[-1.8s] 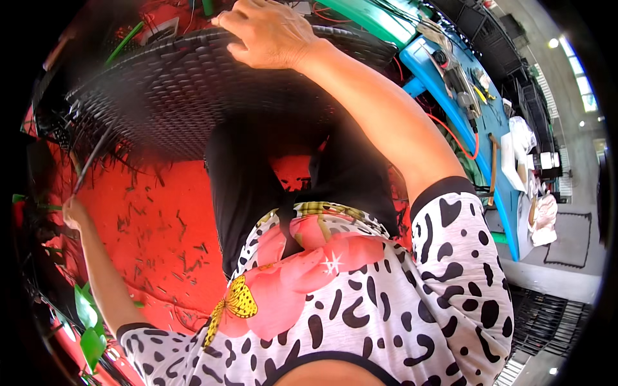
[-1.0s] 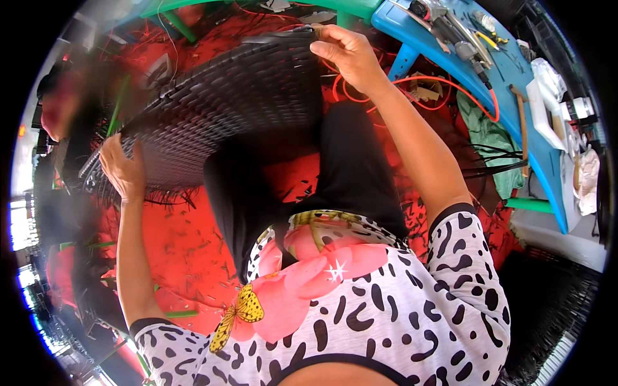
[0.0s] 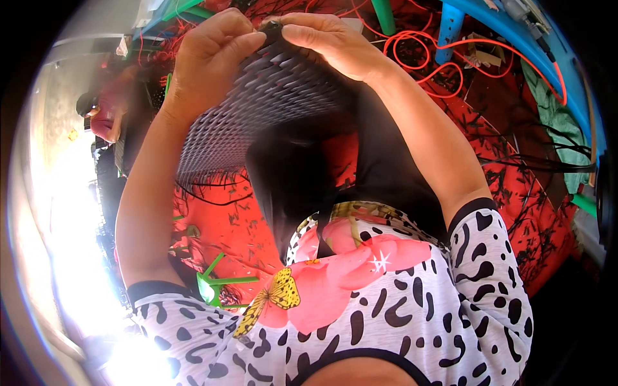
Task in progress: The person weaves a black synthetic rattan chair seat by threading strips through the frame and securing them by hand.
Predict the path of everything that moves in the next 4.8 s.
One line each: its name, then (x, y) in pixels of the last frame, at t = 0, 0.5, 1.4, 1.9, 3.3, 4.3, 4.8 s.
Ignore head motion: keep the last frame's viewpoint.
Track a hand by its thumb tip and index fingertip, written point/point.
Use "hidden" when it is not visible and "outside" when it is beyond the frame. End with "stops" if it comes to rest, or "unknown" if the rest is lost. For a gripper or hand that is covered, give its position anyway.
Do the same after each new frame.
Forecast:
black woven rattan seat panel: (253, 111) (257, 109) (236, 119) stops
long black rattan strip: (272, 29) (273, 29) (274, 59) (267, 64) (283, 119) (293, 194) (305, 184)
left hand: (251, 36)/(247, 42) (249, 32)/(251, 37) (264, 73)/(263, 73) (235, 88)/(228, 77) (271, 197)/(274, 191) unknown
right hand: (284, 29)/(266, 23) (282, 42)/(263, 32) (292, 41)/(288, 55) (305, 48)/(306, 51) (491, 126)/(487, 114) (379, 196)/(369, 197) (392, 177)/(382, 179)

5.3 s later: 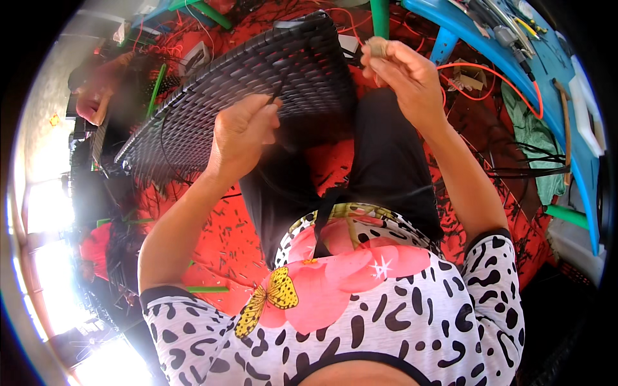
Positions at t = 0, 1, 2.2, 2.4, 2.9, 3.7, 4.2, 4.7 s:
black woven rattan seat panel: (237, 92) (237, 92) (237, 92) (237, 92) (237, 92) (253, 108) (250, 102) (252, 97)
long black rattan strip: (280, 89) (308, 178) (330, 60) (335, 57) (330, 38) (336, 37) (337, 61) (337, 66)
left hand: (271, 104)/(280, 100) (278, 180)/(286, 171) (311, 168)/(311, 162) (302, 150)/(306, 145) (299, 93)/(287, 55) (300, 29)/(297, 17) (327, 9)/(308, 20) (328, 8)/(312, 21)
right hand: (373, 56)/(362, 51) (358, 183)/(349, 142) (369, 152)/(361, 145) (361, 133)/(356, 120) (340, 53)/(350, 56) (352, 36)/(357, 32) (357, 33)/(359, 29) (354, 25)/(357, 23)

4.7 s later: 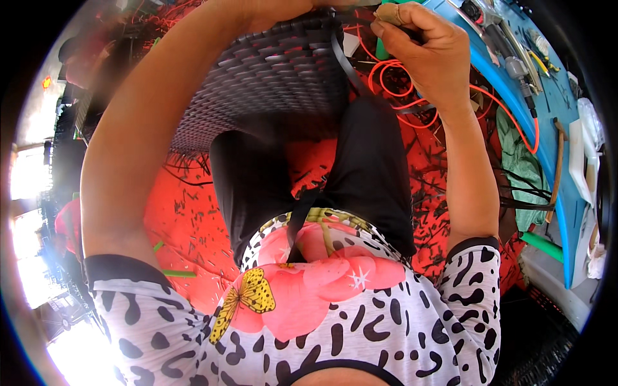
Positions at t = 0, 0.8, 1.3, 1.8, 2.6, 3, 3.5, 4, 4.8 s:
black woven rattan seat panel: (249, 85) (253, 80) (254, 80) (249, 85) (264, 78) (265, 81) (259, 81) (256, 80) (235, 91)
long black rattan strip: (348, 63) (345, 61) (343, 59) (322, 49) (341, 25) (343, 16) (334, 13) (336, 10) (346, 36)
left hand: outside/(329, 9) outside/(326, 7) outside/(328, 8) outside/(326, 10) outside/(330, 7) outside/(333, 9) outside/(330, 0) outside (300, 24)/(312, 12)
right hand: (377, 24)/(380, 22) (372, 25)/(377, 22) (362, 24)/(370, 25) (309, 103)/(313, 95) (351, 33)/(361, 36) (359, 24)/(368, 21) (347, 22)/(361, 17) (349, 13)/(365, 11) (344, 17)/(352, 21)

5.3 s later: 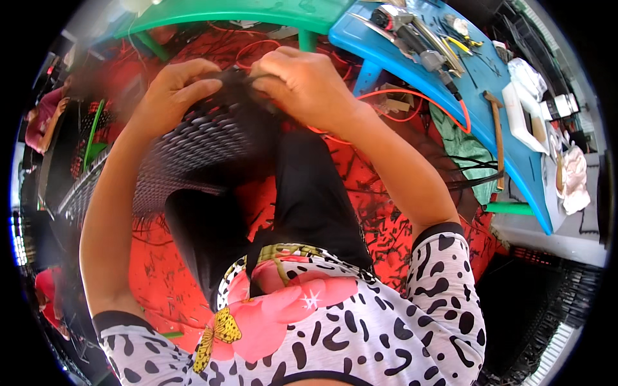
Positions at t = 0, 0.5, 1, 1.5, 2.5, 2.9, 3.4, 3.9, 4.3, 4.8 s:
black woven rattan seat panel: (188, 150) (164, 151) (164, 151) (164, 151) (146, 165) (146, 162) (140, 168) (140, 181) (140, 181) (148, 169)
long black rattan strip: (246, 80) (271, 108) (256, 166) (270, 210) (301, 114) (301, 120) (284, 115) (219, 101) (256, 87) (244, 74)
curved metal weaving tool: (384, 35) (384, 35) (384, 35) (383, 23) (293, 72) (295, 62) (301, 55) (287, 62) (273, 69) (273, 69)
left hand: (214, 84)/(220, 78) (195, 75)/(194, 45) (238, 166)/(235, 170) (252, 210)/(250, 211) (206, 119)/(201, 112) (207, 113)/(201, 108) (209, 115)/(202, 109) (213, 125)/(208, 119) (216, 124)/(201, 98) (205, 106)/(197, 84)
right hand: (255, 84)/(261, 75) (289, 135)/(293, 128) (273, 153)/(275, 137) (387, 30)/(393, 20) (336, 69)/(315, 57) (339, 59)/(329, 49) (321, 50)/(307, 42) (250, 105)/(239, 91) (267, 95)/(269, 88) (253, 74)/(260, 67)

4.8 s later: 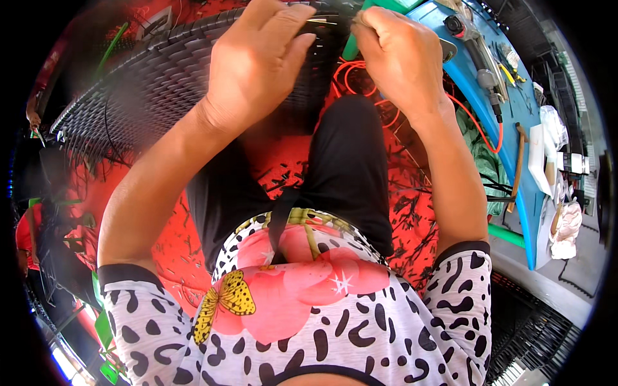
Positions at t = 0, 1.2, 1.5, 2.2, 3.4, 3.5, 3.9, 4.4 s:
black woven rattan seat panel: (193, 82) (210, 78) (210, 78) (210, 78) (210, 78) (210, 78) (210, 78) (207, 82)
long black rattan strip: (348, 21) (256, 31) (235, 45) (98, 182) (220, 164) (227, 165) (299, 181) (313, 160)
curved metal weaving tool: (446, 48) (407, 37) (507, 51) (433, 33) (369, 26) (364, 23) (360, 17) (329, 17)
left hand: (303, 32)/(311, 6) (180, 47)/(173, 49) (126, 116)/(123, 118) (79, 215)/(76, 221) (136, 199)/(132, 197) (134, 176)/(131, 173) (178, 51)/(173, 48) (180, 52)/(173, 50)
right hand: (360, 25)/(366, 23) (423, 43)/(425, 29) (507, 68)/(499, 63) (423, 44)/(402, 46) (420, 52)/(397, 18) (419, 43)/(390, 12) (408, 32)/(385, 8) (361, 34)/(357, 7)

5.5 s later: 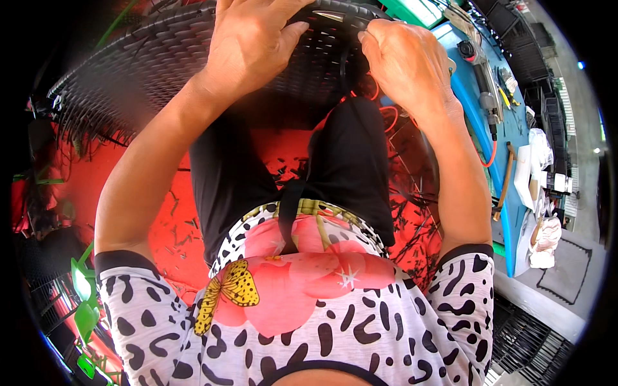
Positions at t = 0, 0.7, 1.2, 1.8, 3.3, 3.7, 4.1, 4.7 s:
black woven rattan seat panel: (198, 63) (190, 60) (188, 57) (200, 56) (222, 66) (234, 64) stops
long black rattan strip: (345, 68) (345, 31) (338, 19) (386, 58) (160, 43) (73, 117) (89, 125) (95, 128)
curved metal weaving tool: (338, 17) (338, 17) (338, 17) (387, 40) (379, 41) (374, 15) (439, 46) (335, 25)
left hand: (293, 25)/outside (302, 12)/outside (301, 15)/outside (312, 13)/(317, 8) (74, 103)/(77, 104) (53, 136)/(55, 137) (62, 154)/(63, 159) (68, 156)/(71, 160)
right hand: (362, 32)/(378, 38) (362, 21)/(370, 26) (358, 27)/(360, 20) (408, 44)/(411, 40) outside outside/(366, 4) (435, 35)/(438, 30) (372, 21)/(380, 19)

